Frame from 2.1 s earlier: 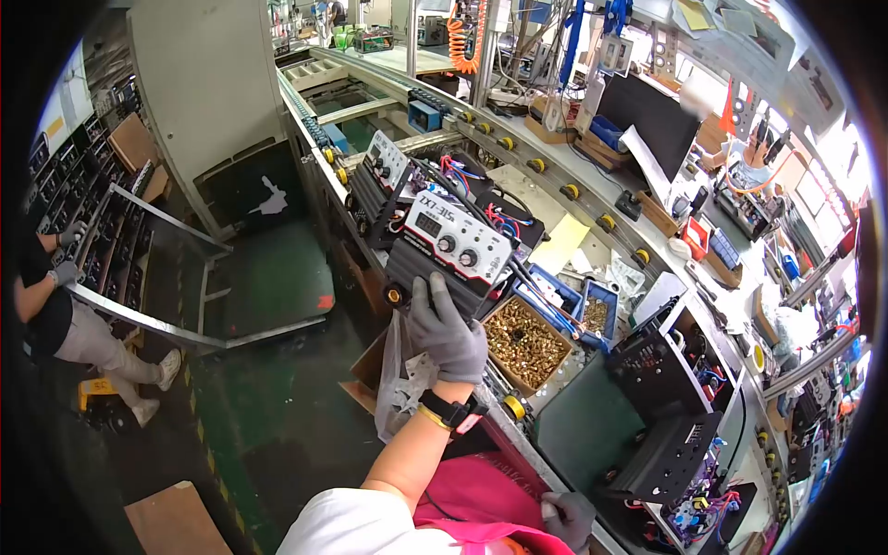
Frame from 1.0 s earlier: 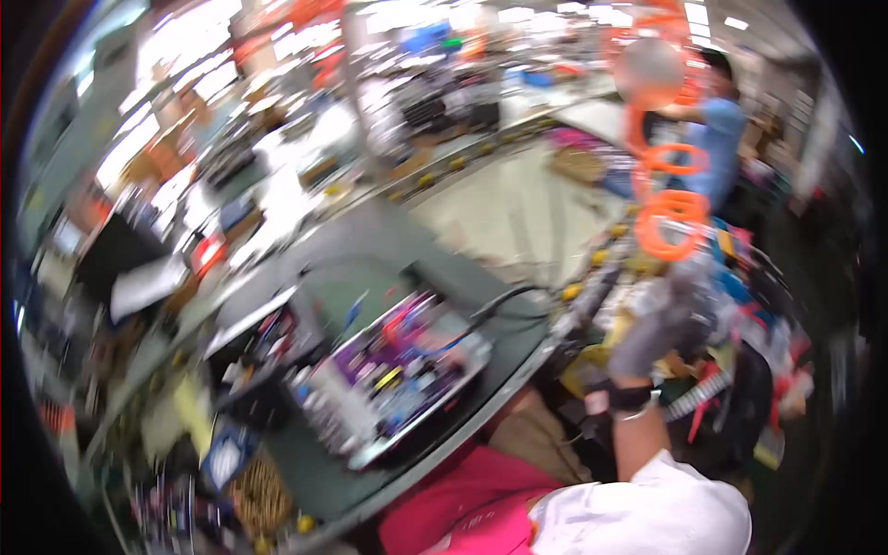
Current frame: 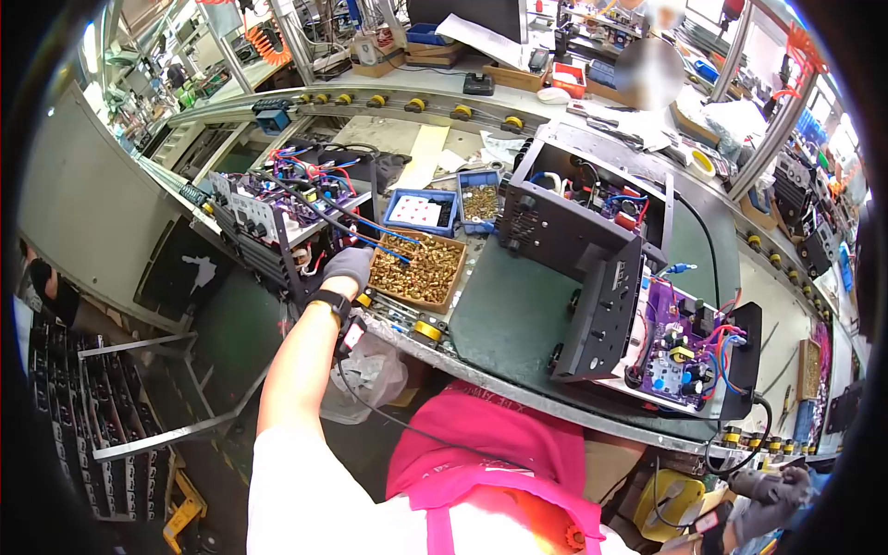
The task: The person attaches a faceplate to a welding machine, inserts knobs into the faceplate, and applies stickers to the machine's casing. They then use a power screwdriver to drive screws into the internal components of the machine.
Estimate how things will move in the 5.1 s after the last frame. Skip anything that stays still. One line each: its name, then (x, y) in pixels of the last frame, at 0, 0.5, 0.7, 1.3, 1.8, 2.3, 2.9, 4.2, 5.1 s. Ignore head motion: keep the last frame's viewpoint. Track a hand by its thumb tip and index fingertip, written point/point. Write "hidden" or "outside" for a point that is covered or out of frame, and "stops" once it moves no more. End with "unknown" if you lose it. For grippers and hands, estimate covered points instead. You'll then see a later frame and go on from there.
silver pneumatic screwdriver with orange coiled hose: (763, 487) (557, 441) (507, 408) (513, 422) (512, 410) (516, 414) (371, 355) (323, 299) (348, 279)
left hand: (366, 260)/(366, 260) (371, 270)/(377, 256) (375, 263)/(375, 256) (376, 262)/(375, 260) (376, 262)/(374, 258) (373, 251)/(371, 253) (312, 260)/(324, 268) (265, 286)/(310, 270) (276, 268)/(298, 245)
right hand: (797, 487)/(794, 475) (604, 530)/(592, 485) (504, 477)/(521, 446) (534, 455)/(536, 411) (514, 422)/(500, 404) (516, 404)/(497, 403) (348, 379)/(370, 317) (334, 340)/(319, 255) (358, 314)/(338, 247)

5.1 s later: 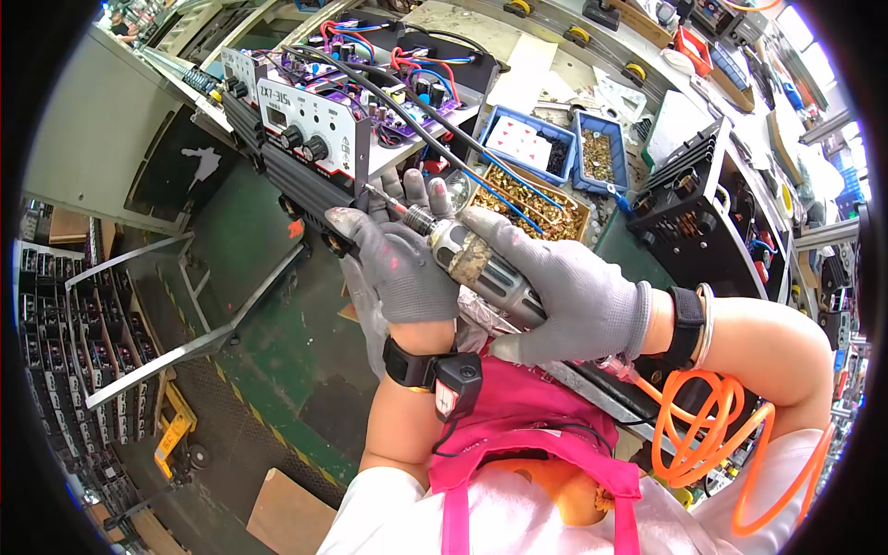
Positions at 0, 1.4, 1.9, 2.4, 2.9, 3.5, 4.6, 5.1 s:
silver pneumatic screwdriver with orange coiled hose: (493, 277) (496, 284) (603, 337) (599, 364) (597, 367) (602, 360) (440, 410) (414, 399)
left hand: (336, 217)/(376, 179) (354, 211)/(389, 184) (454, 201)/(453, 200) (459, 201)/(455, 198) (459, 200)/(454, 199) (482, 217)/(484, 218) (310, 292)/(328, 290) (315, 268)/(317, 252)
right hand: (506, 340)/(475, 213) (503, 361)/(486, 226) (587, 374)/(577, 279) (589, 419)/(567, 299) (584, 426)/(566, 303) (595, 448)/(576, 288) (445, 484)/(427, 333) (423, 499)/(400, 310)

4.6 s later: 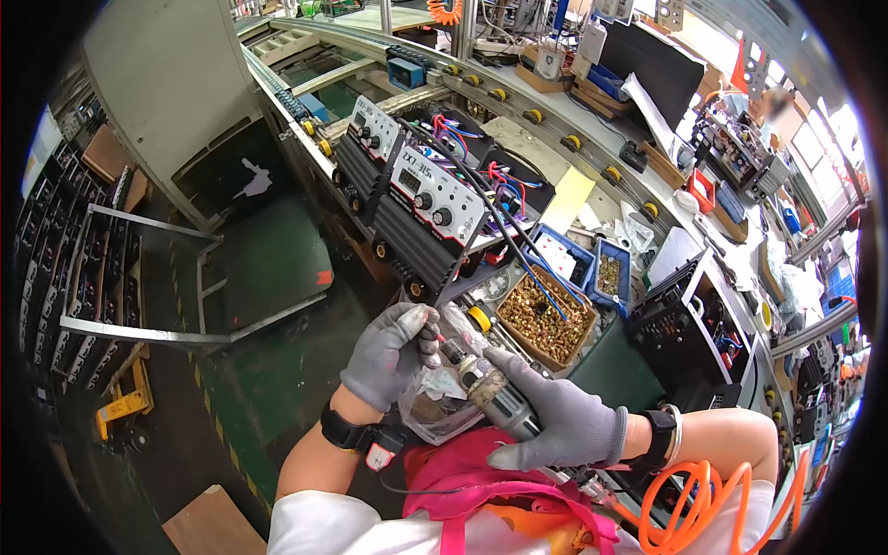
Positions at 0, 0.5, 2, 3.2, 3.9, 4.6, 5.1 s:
silver pneumatic screwdriver with orange coiled hose: (502, 402) (504, 375) (431, 280) (408, 241) (406, 232) stops
left hand: (414, 310)/(427, 312) (403, 300)/(402, 290) (360, 175)/(391, 172) (347, 171)/(373, 171) (347, 172)/(373, 173) (346, 174)/(375, 171) (348, 175)/(381, 172)
right hand: (495, 461)/(500, 352) (496, 451)/(500, 324) (403, 302)/(427, 227) (381, 260)/(411, 198) (381, 254)/(408, 196) stops

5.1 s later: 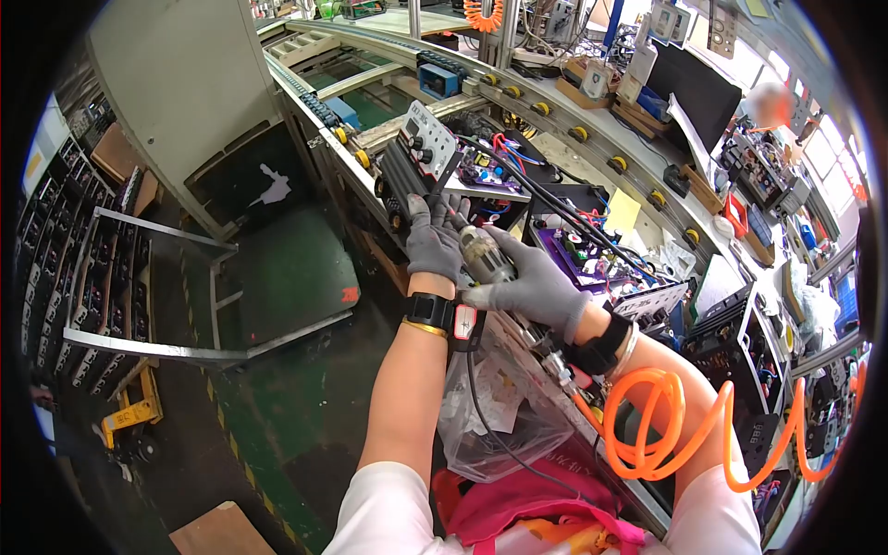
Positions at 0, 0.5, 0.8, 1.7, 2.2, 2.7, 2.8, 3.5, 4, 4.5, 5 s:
silver pneumatic screwdriver with orange coiled hose: (494, 273) (546, 344) (589, 414) (620, 453) (653, 446) (657, 437) (664, 430) (666, 373) (675, 372) (671, 361) (665, 362)
open welding machine with white ZX7-315 faceplate: (608, 275) (608, 275) (608, 275) (608, 275) (600, 301) stops
left hand: (406, 197)/(443, 196) (435, 201)/(457, 203) (501, 236)/(502, 239) (502, 270)/(498, 263) (544, 314)/(533, 302) (734, 272)/(727, 267) (716, 294)/(713, 288) (652, 385)/(640, 360) (501, 380)/(489, 371) (506, 384)/(499, 378) (494, 390)/(490, 384)
right hand: (472, 300)/(487, 234) (546, 350)/(530, 296) (589, 444)/(567, 373) (622, 472)/(604, 426) (664, 452)/(633, 426) (669, 445)/(646, 419) (677, 441)/(655, 414) (683, 345)/(662, 339) (688, 341)/(674, 347) (678, 329)/(667, 336) (672, 329)/(658, 334)

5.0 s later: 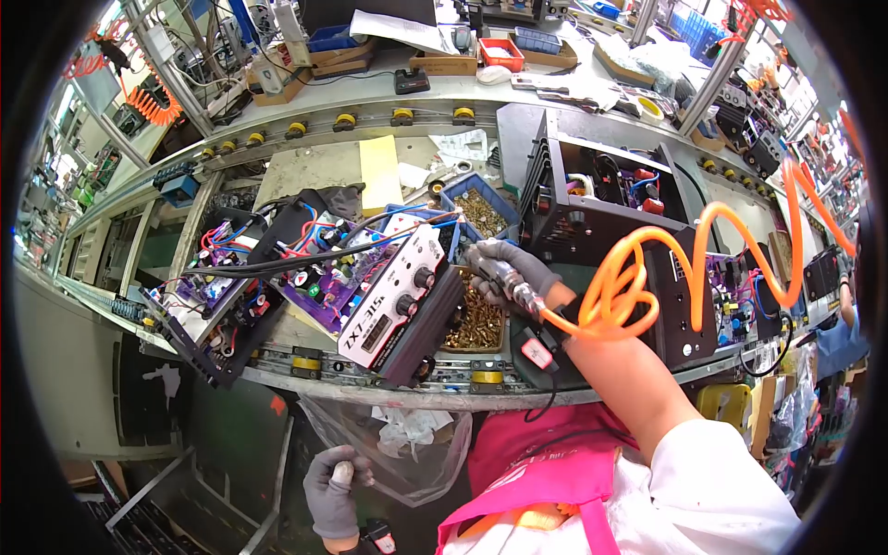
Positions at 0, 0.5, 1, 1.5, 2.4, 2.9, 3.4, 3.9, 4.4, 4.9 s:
silver pneumatic screwdriver with orange coiled hose: (505, 277) (539, 312) (583, 382) (579, 411) (507, 283) (503, 288) (535, 372) (378, 486) (359, 486) (354, 488)
left hand: (344, 464)/(347, 453) (347, 451)/(352, 433) (435, 303)/(490, 302) (418, 364)/(442, 364) (308, 345)/(311, 342) (310, 346)/(312, 345) (275, 372)/(295, 367) (249, 436)/(267, 427) (256, 435)/(263, 431) (256, 436)/(264, 439)
right hand: (482, 244)/(474, 258) (535, 295)/(510, 269) (616, 424)/(565, 343) (608, 457)/(563, 375) (485, 255)/(478, 265) (483, 265)/(476, 262) (557, 438)/(529, 318) (433, 536)/(361, 446) (401, 536)/(348, 445) (393, 531)/(333, 449)

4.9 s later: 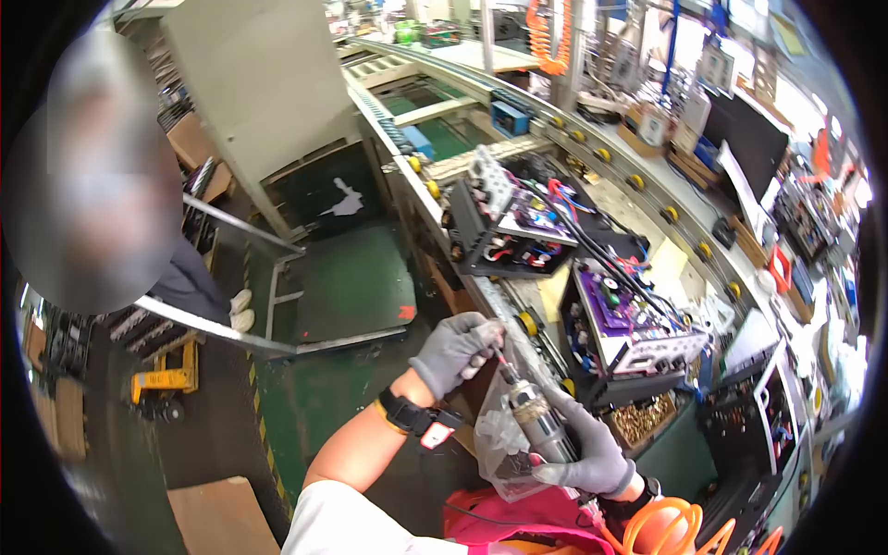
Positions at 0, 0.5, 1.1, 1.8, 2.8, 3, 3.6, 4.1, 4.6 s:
silver pneumatic screwdriver with orange coiled hose: (541, 427) (540, 349) (527, 317) (533, 307) (607, 469) (627, 502) outside hidden hidden
left hand: (491, 326)/(493, 334) (462, 243)/(504, 249) (470, 231)/(504, 250) (471, 231)/(502, 248) (531, 294)/(540, 287) (539, 287)/(545, 279) (539, 290)/(533, 275) outside/(691, 529) outside/(737, 510)
right hand: (537, 478)/(549, 392) (530, 380)/(549, 309) (516, 330)/(537, 277) (525, 311)/(531, 270) (614, 507)/(606, 442) (627, 543)/(629, 479) outside unknown

